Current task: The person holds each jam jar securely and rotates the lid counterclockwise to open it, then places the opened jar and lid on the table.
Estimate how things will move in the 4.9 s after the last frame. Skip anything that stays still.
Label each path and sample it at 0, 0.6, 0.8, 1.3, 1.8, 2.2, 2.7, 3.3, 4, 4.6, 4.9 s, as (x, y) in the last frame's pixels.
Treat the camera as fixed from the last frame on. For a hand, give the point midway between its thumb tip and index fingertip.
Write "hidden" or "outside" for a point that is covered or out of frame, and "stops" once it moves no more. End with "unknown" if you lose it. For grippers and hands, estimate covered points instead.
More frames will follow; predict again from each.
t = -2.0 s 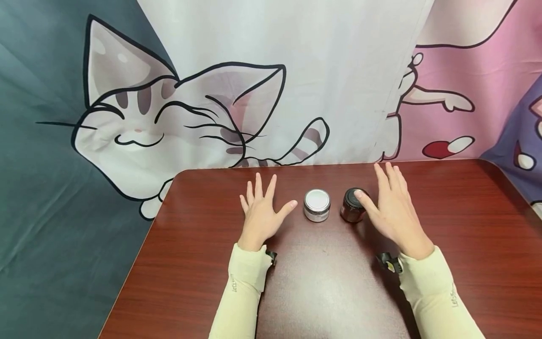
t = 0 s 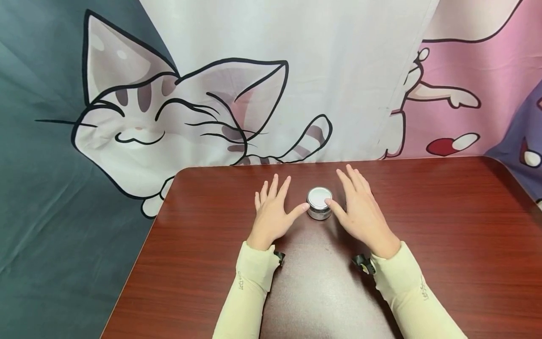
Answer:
right hand: (333, 185) (326, 188) (325, 189) (318, 193) (313, 196) stops

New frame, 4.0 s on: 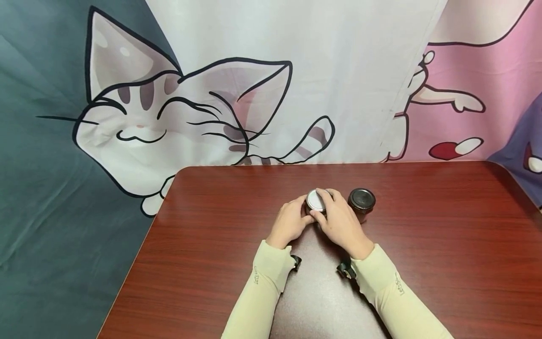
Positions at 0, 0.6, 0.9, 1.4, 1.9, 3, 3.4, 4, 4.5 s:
glass jar of dark jam: (317, 208) (314, 207) (314, 206) (311, 206) (310, 205) stops
left hand: (313, 207) (313, 206) (313, 204) (313, 204) (312, 202) (308, 196) stops

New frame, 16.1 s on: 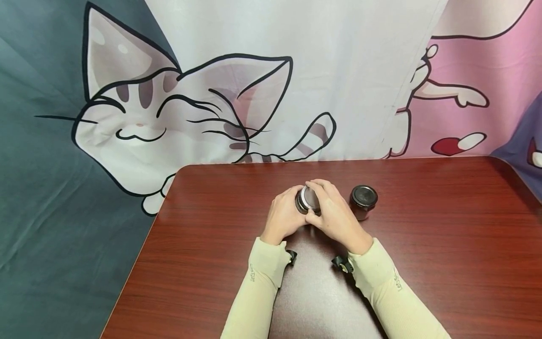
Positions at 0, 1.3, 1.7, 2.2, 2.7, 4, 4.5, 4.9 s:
glass jar of dark jam: (307, 202) (304, 201) (303, 201) (302, 200) (301, 200) (297, 199) stops
left hand: (308, 200) (307, 201) (306, 201) (305, 201) (304, 200) (298, 199) stops

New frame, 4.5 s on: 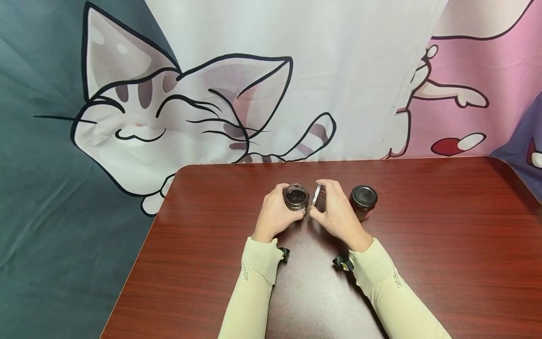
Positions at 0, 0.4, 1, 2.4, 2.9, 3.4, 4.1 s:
silver jar lid: (318, 197) (318, 197) (318, 200) (316, 204) (316, 205) stops
right hand: (315, 195) (316, 195) (316, 198) (317, 203) (318, 204) (319, 206) (319, 208)

